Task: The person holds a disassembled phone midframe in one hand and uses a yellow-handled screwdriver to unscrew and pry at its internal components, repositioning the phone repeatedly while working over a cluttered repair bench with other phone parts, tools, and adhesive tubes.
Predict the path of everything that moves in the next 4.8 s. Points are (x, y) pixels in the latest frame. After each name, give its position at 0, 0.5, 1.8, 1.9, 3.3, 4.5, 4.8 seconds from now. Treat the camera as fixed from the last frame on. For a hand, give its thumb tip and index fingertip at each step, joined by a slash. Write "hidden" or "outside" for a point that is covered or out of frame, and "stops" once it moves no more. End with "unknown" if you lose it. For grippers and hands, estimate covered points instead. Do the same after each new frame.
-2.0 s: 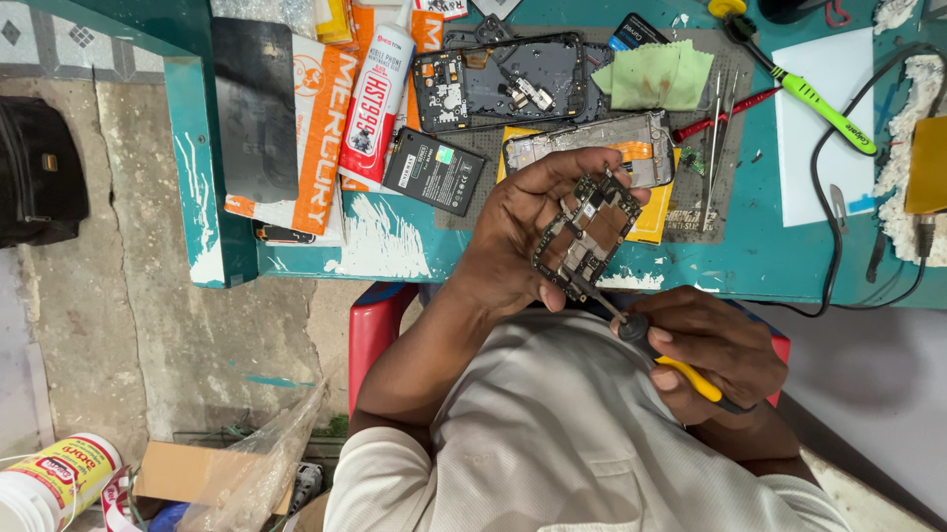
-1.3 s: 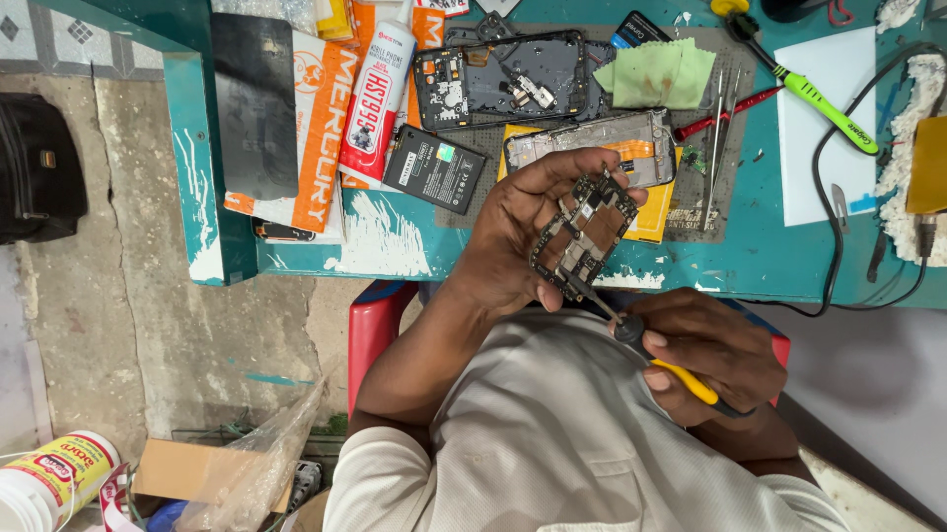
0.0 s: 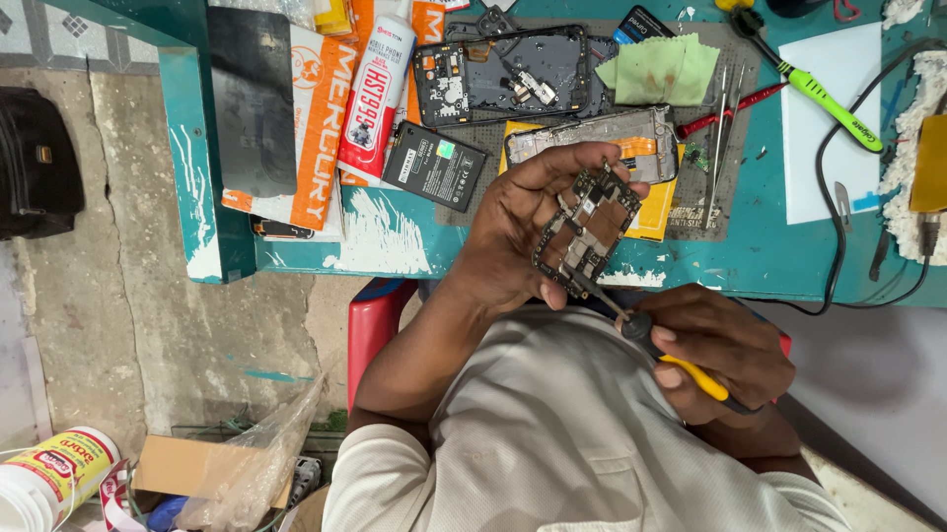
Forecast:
phone midframe circuit board: (586, 231) (585, 234) (579, 247) (578, 247) (592, 267) stops
yellow-handled screwdriver: (658, 349) (656, 350) (666, 340) (663, 339) (667, 330) stops
left hand: (557, 309)/(603, 164) (555, 308)/(599, 165) (533, 314)/(604, 180) (532, 313)/(605, 181) (547, 333)/(618, 195) stops
right hand: (657, 364)/(664, 332) (655, 365)/(662, 333) (664, 357)/(670, 323) (657, 354)/(670, 318) (662, 351)/(674, 317) (671, 342)/(681, 301) (662, 348)/(675, 312)

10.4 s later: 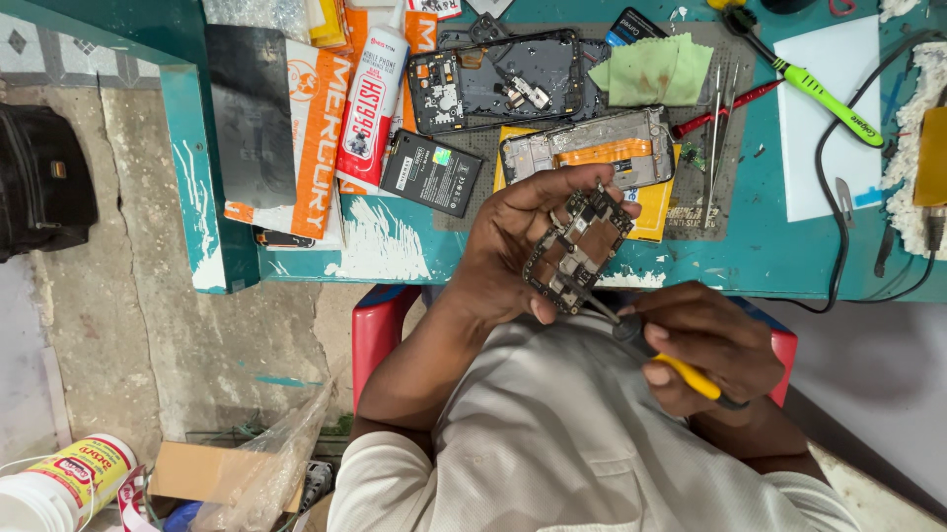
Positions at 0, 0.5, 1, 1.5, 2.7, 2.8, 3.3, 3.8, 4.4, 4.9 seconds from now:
phone midframe circuit board: (579, 250) (580, 250) (577, 251) (576, 250) (567, 249) (568, 251) (578, 263) stops
yellow-handled screwdriver: (653, 349) (648, 355) (649, 351) (648, 350) (648, 345) (648, 347) (655, 338) (653, 342) (663, 329) (662, 334)
left hand: (541, 319)/(598, 183) (543, 324)/(600, 183) (537, 323)/(596, 185) (535, 322)/(594, 184) (528, 320)/(584, 179) (526, 320)/(584, 181) (534, 330)/(600, 192) (549, 336)/(609, 195) (547, 338)/(607, 196) (537, 340)/(607, 200)
right hand: (649, 365)/(656, 331) (640, 370)/(651, 341) (638, 363)/(649, 334) (643, 368)/(653, 335) (646, 363)/(652, 326) (652, 364)/(657, 327) (641, 353)/(658, 332) (646, 355)/(660, 329) (652, 346)/(667, 314) (655, 343)/(671, 314)

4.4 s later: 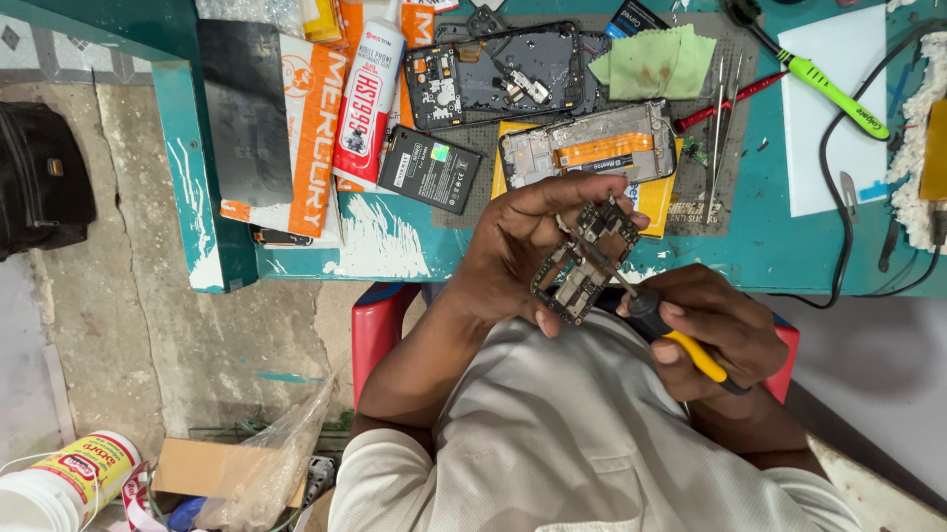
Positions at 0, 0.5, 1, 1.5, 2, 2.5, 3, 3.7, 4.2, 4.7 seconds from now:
phone midframe circuit board: (584, 262) (582, 266) (576, 270) (570, 265) (575, 257) (582, 255) (573, 245) (574, 245) (575, 258) (568, 265)
yellow-handled screwdriver: (664, 325) (663, 330) (675, 319) (661, 332) (650, 340) (651, 351) (647, 351) (645, 352) (668, 337) (678, 328)
left hand: (548, 335)/(608, 190) (538, 337)/(608, 195) (529, 336)/(603, 200) (522, 329)/(598, 196) (530, 321)/(601, 179) (542, 322)/(603, 182) (536, 319)/(585, 175) (538, 318)/(582, 177) (532, 329)/(596, 191) (521, 332)/(590, 194)
right hand: (654, 342)/(669, 310) (656, 339)/(673, 309) (669, 333)/(676, 297) (654, 349)/(665, 315) (638, 354)/(653, 326) (644, 363)/(655, 334) (643, 365)/(652, 337) (636, 366)/(646, 339) (671, 350)/(663, 312) (684, 345)/(674, 301)

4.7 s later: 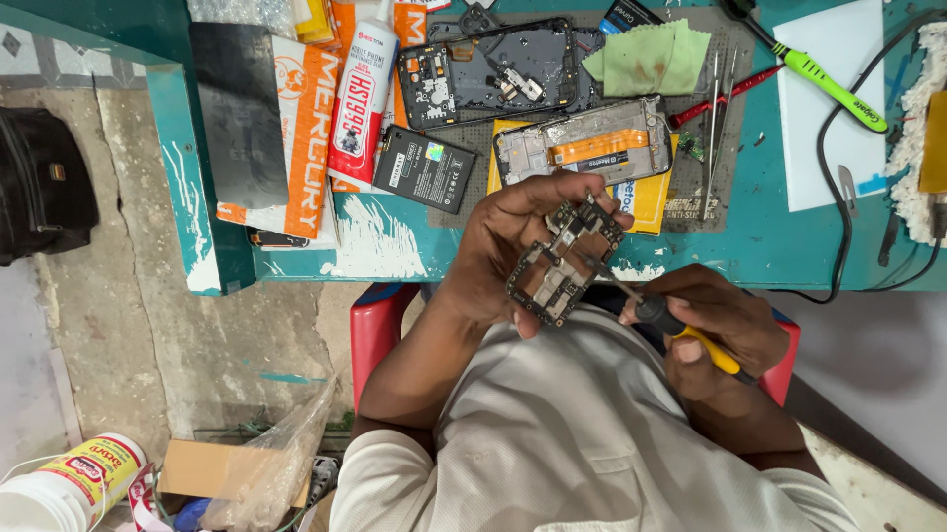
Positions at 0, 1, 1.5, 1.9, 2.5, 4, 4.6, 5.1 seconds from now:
phone midframe circuit board: (565, 263) (570, 273) (579, 267) (583, 265) (592, 265) (553, 152) (555, 175) (543, 140)
yellow-handled screwdriver: (676, 325) (679, 314) (663, 322) (661, 325) (654, 329) (721, 301) (725, 293) (719, 268)
left hand: (519, 330)/(587, 191) (521, 344)/(594, 204) (533, 340)/(601, 197) (534, 337)/(605, 193) (551, 337)/(613, 195) (537, 165)/(545, 125) (556, 189)/(539, 126) (551, 183)/(533, 120)
right hand: (682, 341)/(672, 298) (690, 334)/(684, 288) (667, 334)/(665, 296) (663, 334)/(665, 301) (653, 342)/(659, 309) (735, 334)/(742, 280) (740, 322)/(739, 275) (746, 296)/(724, 245)

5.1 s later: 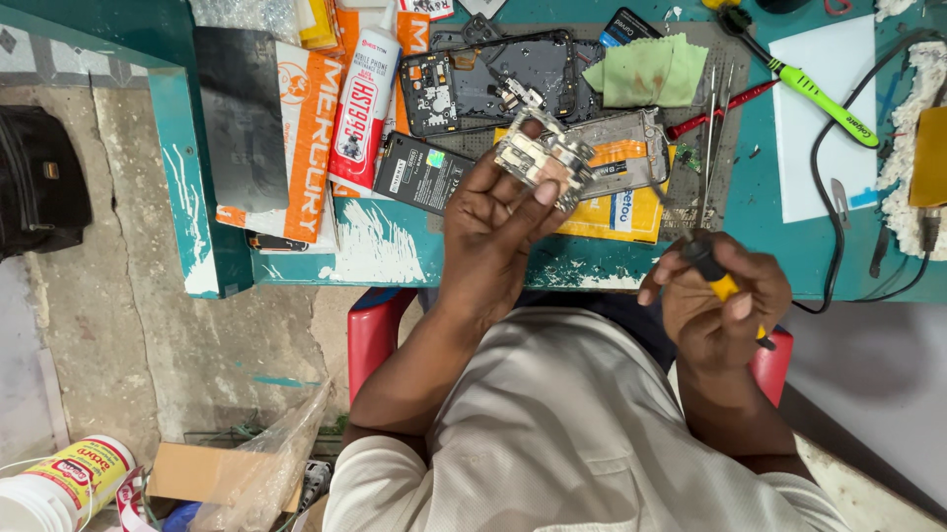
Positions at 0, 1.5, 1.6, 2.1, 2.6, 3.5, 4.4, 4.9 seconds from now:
phone midframe circuit board: (543, 148) (557, 185) (571, 193) (589, 203) (576, 218) (598, 221) (591, 227) (588, 214)
yellow-handled screwdriver: (715, 276) (704, 296) (710, 297) (713, 287) (709, 290) (717, 281) (711, 286) (700, 283)
left hand: (551, 190)/(533, 128) (537, 227)/(516, 153) (551, 230)/(527, 149) (555, 212)/(550, 161) (535, 225)/(536, 183) (541, 224)/(552, 197) (536, 235)/(545, 210) (537, 220)/(543, 198)
right hand: (741, 304)/(719, 254) (730, 323)/(709, 272) (733, 327)/(714, 276) (733, 310)/(713, 268) (703, 300)/(690, 271) (720, 294)/(708, 268) (709, 299)/(703, 276) (693, 296)/(693, 272)

